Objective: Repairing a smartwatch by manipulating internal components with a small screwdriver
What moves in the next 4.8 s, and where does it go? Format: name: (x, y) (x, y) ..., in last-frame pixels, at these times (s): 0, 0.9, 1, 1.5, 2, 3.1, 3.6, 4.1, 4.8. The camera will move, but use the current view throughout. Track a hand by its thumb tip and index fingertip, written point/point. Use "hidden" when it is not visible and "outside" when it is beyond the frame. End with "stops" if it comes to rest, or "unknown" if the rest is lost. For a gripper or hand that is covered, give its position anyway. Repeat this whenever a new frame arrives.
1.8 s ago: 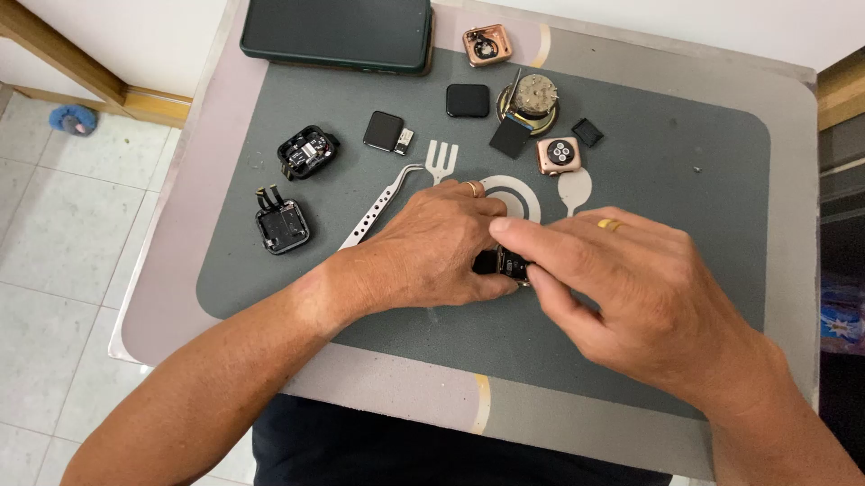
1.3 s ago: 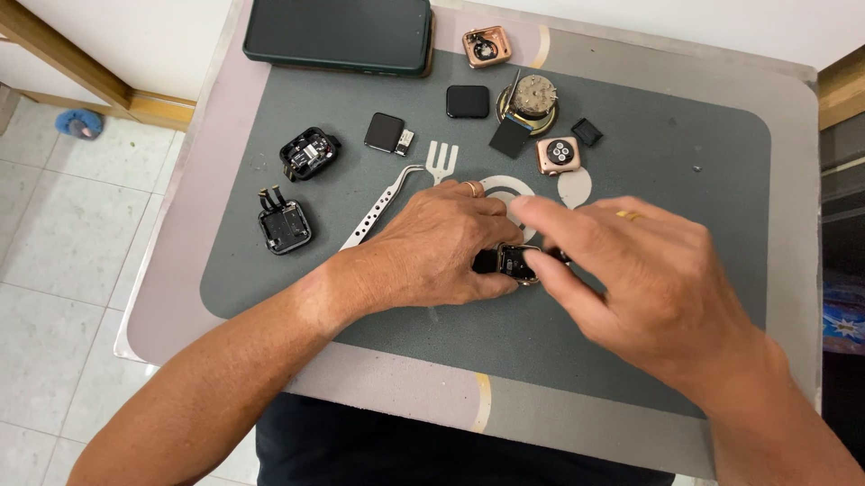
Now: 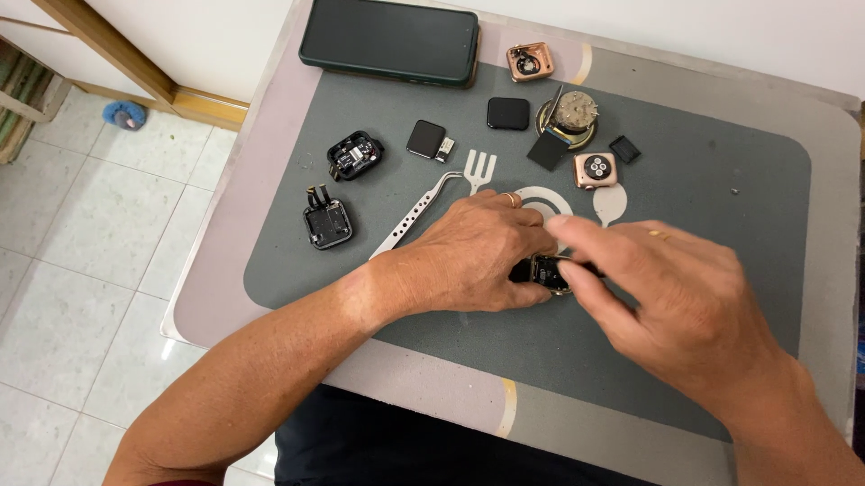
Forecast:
left hand: (546, 294)/(541, 260) (545, 294)/(554, 256) (547, 295)/(545, 259) (548, 291)/(552, 260) (546, 292)/(545, 256) (546, 290)/(517, 263) (546, 291)/(537, 260) (545, 292)/(546, 256) (543, 292)/(543, 256)
right hand: (573, 254)/(567, 227) (565, 262)/(566, 226) (574, 255)/(564, 228) (579, 250)/(570, 228) (570, 255)/(571, 226) (584, 255)/(560, 235) (577, 254)/(567, 227) (573, 253)/(575, 225) (582, 252)/(547, 230)

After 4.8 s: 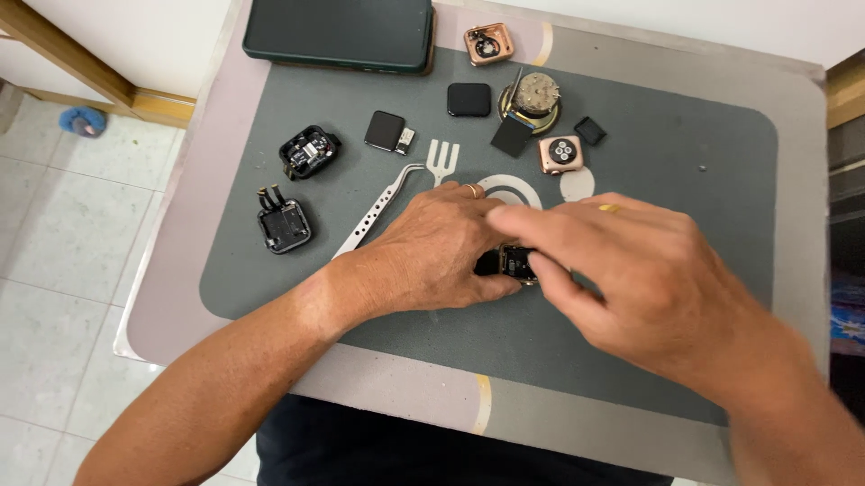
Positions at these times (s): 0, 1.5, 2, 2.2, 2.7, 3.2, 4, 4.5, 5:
open smartwatch body with black internals: (518, 263) (529, 267) (525, 270) (528, 270) stops
small screwdriver: hidden (558, 248) (560, 253) (564, 266) (562, 266) (563, 264) (570, 264) hidden hidden
left hand: (514, 282)/(512, 246) (526, 286)/(525, 255) (525, 291)/(520, 254) (525, 289)/(521, 255) (519, 290)/(535, 255) (520, 292)/(506, 269) (525, 286)/(526, 262) (528, 290)/(532, 255) (528, 289)/(533, 247)
right hand: (543, 241)/(503, 220) (551, 238)/(526, 209) (548, 235)/(537, 215) (555, 252)/(525, 222) (566, 270)/(527, 217) (551, 259)/(530, 224) (554, 256)/(537, 229) (555, 258)/(530, 239) (560, 265)/(516, 243)

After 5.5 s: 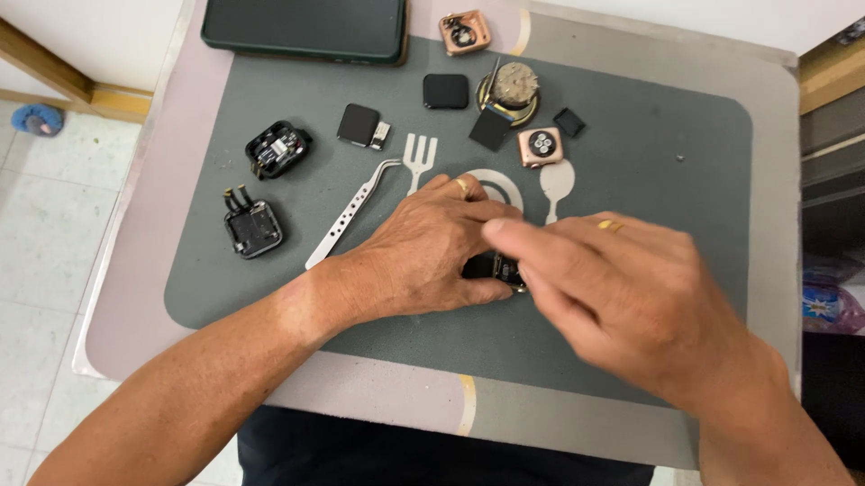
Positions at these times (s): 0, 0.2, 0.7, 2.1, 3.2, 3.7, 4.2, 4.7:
left hand: (509, 290)/(511, 251) (509, 283)/(521, 236) (514, 278)/(515, 251) (505, 289)/(515, 247) (506, 288)/(506, 254) (496, 304)/(501, 248) unknown
right hand: (536, 244)/(503, 231) (525, 253)/(498, 240) (543, 257)/(492, 244) (525, 252)/(510, 227) (545, 255)/(500, 230) (551, 248)/(515, 209) (542, 245)/(525, 209) (553, 260)/(519, 214)

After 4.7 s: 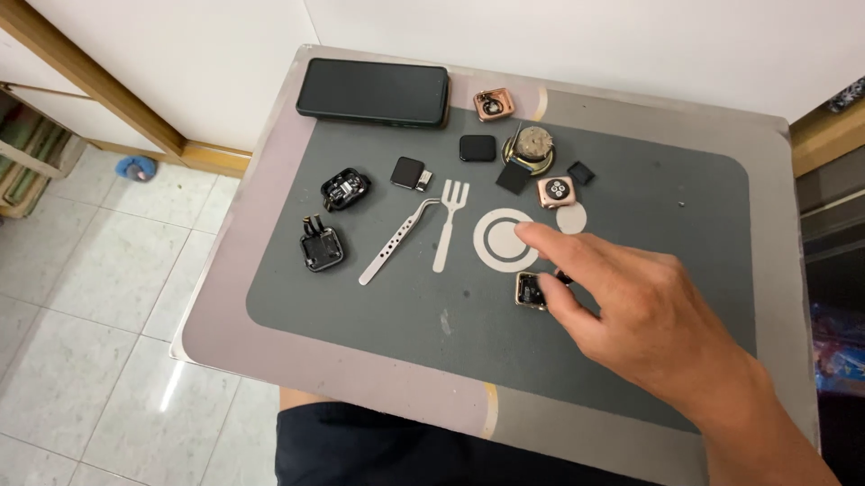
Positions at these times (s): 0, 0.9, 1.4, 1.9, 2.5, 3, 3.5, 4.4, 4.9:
open smartwatch body with black internals: (531, 290) (537, 290) (531, 285) (515, 270) (514, 268) (514, 264) (521, 265) (516, 267) (513, 265)
small screwdriver: (561, 277) (562, 269) (538, 269) (520, 248) (533, 243) (536, 244) (540, 244) hidden hidden
right hand: (558, 275)/(527, 234) (559, 275)/(518, 229) (546, 274)/(531, 256) (539, 247)/(548, 258) (530, 243)/(541, 251) (538, 250)/(514, 253) (545, 243)/(505, 220) (527, 242)/(540, 250) (534, 248)/(483, 231)

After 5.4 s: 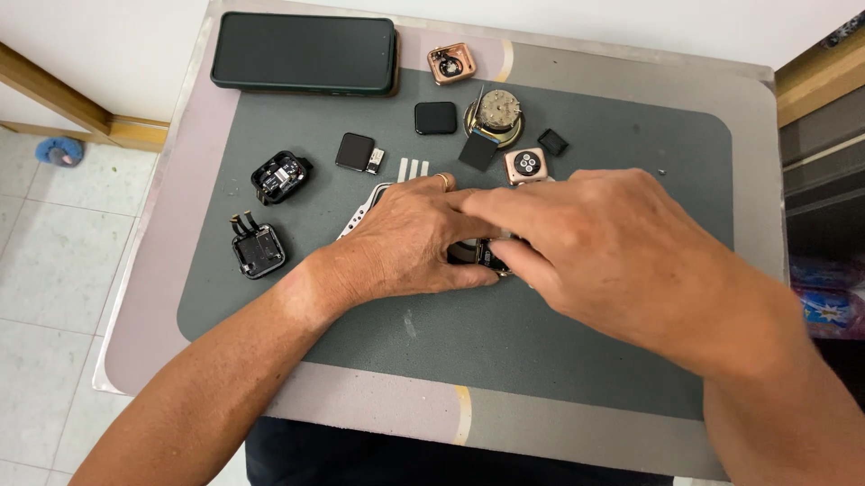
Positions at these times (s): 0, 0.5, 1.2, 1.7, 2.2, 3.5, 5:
right hand: (505, 238)/(469, 212) (512, 246)/(460, 234) (509, 237)/(478, 234) (525, 243)/(478, 213) (509, 242)/(488, 241) (499, 240)/(539, 253) (515, 249)/(466, 225)

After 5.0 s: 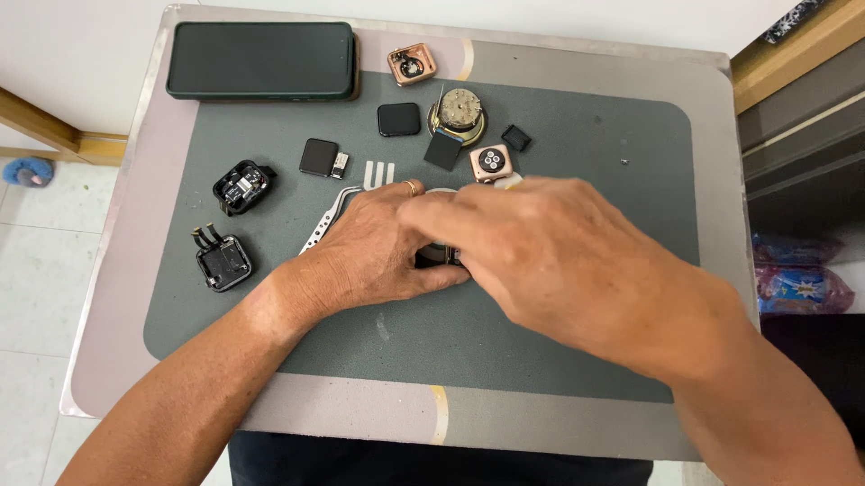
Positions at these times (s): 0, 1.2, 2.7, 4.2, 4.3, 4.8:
left hand: (468, 266)/(451, 238) (455, 269)/(450, 238) (456, 264)/(452, 244) (464, 268)/(467, 223) (461, 268)/(458, 238) (458, 269)/(467, 234)
right hand: (475, 246)/(424, 225) (471, 242)/(426, 223) (465, 233)/(451, 237) (455, 247)/(432, 238) (472, 245)/(415, 227) (479, 251)/(470, 252)

